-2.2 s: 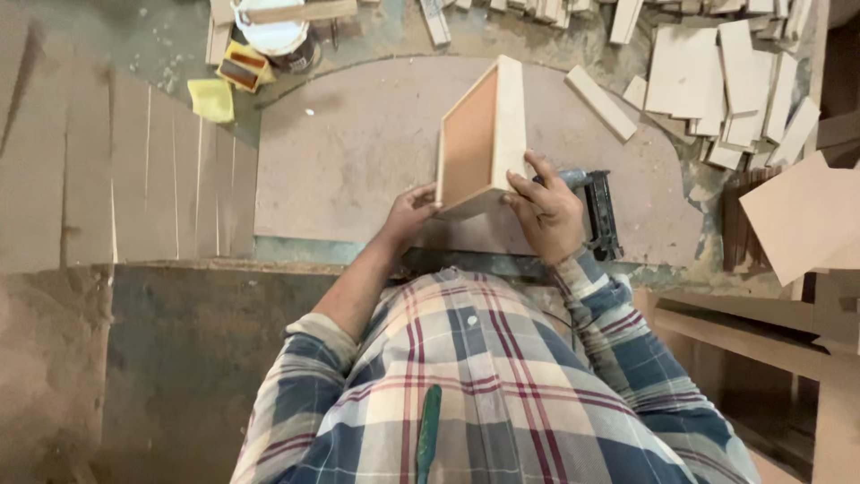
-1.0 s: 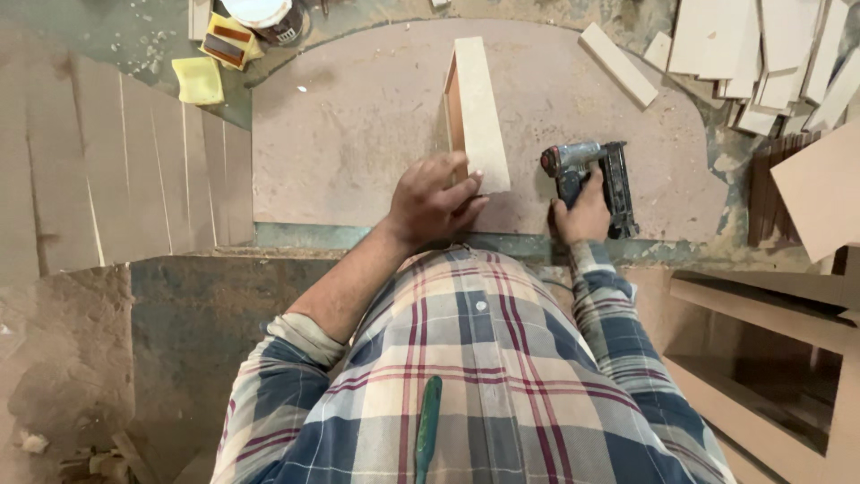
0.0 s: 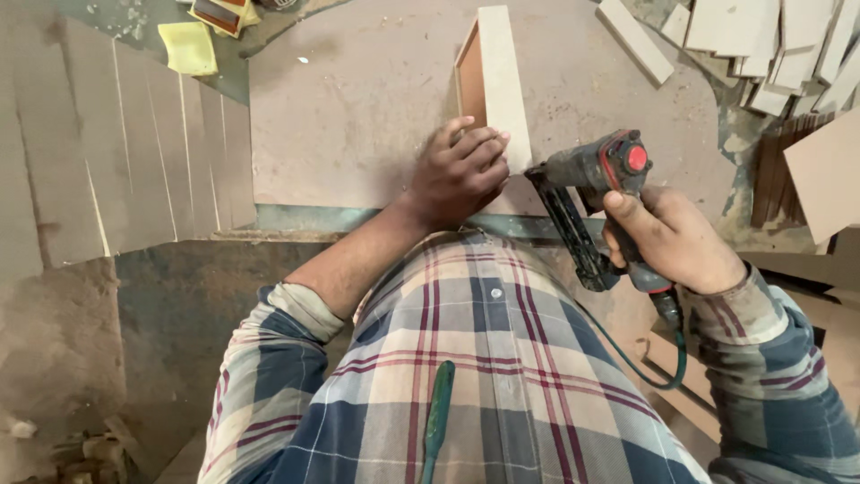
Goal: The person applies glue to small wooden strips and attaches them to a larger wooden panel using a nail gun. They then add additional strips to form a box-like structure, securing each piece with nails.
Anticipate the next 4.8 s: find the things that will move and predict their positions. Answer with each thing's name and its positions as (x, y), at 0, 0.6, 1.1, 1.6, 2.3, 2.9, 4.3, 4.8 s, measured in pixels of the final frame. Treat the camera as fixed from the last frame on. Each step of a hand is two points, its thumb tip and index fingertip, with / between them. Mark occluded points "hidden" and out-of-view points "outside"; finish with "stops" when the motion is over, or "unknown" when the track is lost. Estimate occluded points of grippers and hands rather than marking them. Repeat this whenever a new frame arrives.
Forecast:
small wooden box: (492, 91) (489, 88) (490, 90) (484, 78) (491, 75) (457, 77) (500, 85) (509, 85)
pneumatic nail gun with red cap: (601, 204) (600, 201) (588, 199) (597, 177) (581, 188) (643, 121) (648, 150) (648, 150)
left hand: (508, 172)/(501, 163) (507, 171)/(498, 162) (493, 169)/(501, 157) (485, 164)/(501, 146) (488, 163)/(505, 120) (476, 123)/(411, 53) (511, 175)/(515, 160) (518, 177)/(519, 162)
right hand: (608, 193)/(612, 235) (608, 194)/(610, 235) (600, 190)/(601, 231) (610, 170)/(608, 216) (588, 184)/(596, 217) (614, 137)/(647, 104) (529, 168)/(536, 150) (538, 168)/(536, 148)

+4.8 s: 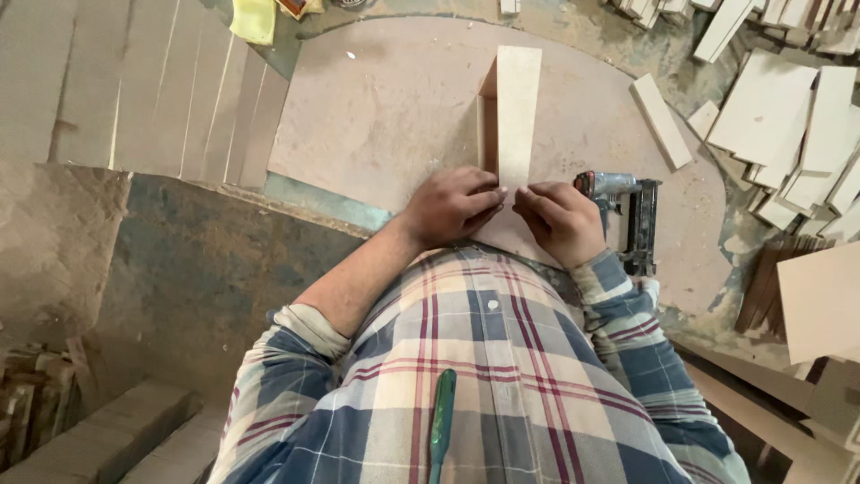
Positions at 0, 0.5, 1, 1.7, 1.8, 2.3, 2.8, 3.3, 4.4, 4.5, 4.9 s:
small wooden box: (509, 124) (506, 121) (501, 123) (494, 125) (496, 125) (486, 120) (484, 109) stops
pneumatic nail gun with red cap: (621, 215) (621, 215) (621, 215) (584, 244) (575, 248) (559, 251) (536, 235) (537, 235) (560, 233) stops
left hand: (499, 207)/(503, 194) (492, 206)/(494, 196) (491, 199)/(494, 194) (483, 201)/(490, 196) (480, 204)/(491, 198) (483, 193)/(486, 193) (481, 203)/(499, 181) (483, 203)/(500, 179) (474, 187)/(485, 184) stops
right hand: (519, 205)/(521, 186) (520, 203)/(517, 189) (534, 200)/(537, 187) (576, 235)/(581, 245) (575, 234)/(567, 254) (583, 249)/(573, 283) (565, 234)/(546, 252) (564, 231)/(554, 258) (591, 229)/(575, 249) stops

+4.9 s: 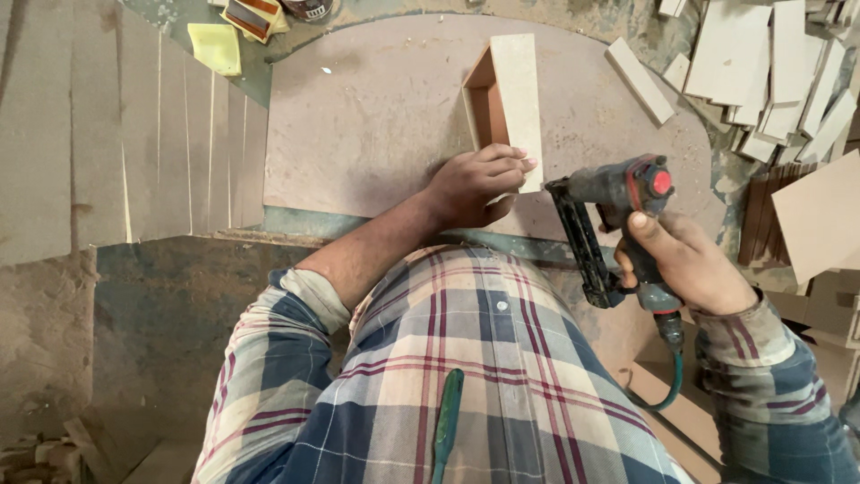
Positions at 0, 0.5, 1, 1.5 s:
small wooden box: (507, 110) (459, 121) (521, 129) (519, 135)
pneumatic nail gun with red cap: (614, 223) (628, 162) (646, 202) (646, 202)
left hand: (507, 185)/(516, 183) (446, 163)/(414, 119) (482, 176)/(471, 136) (517, 216)/(516, 207)
right hand: (637, 215)/(616, 233) (590, 183)/(620, 143) (547, 204)/(553, 174) (535, 211)/(536, 193)

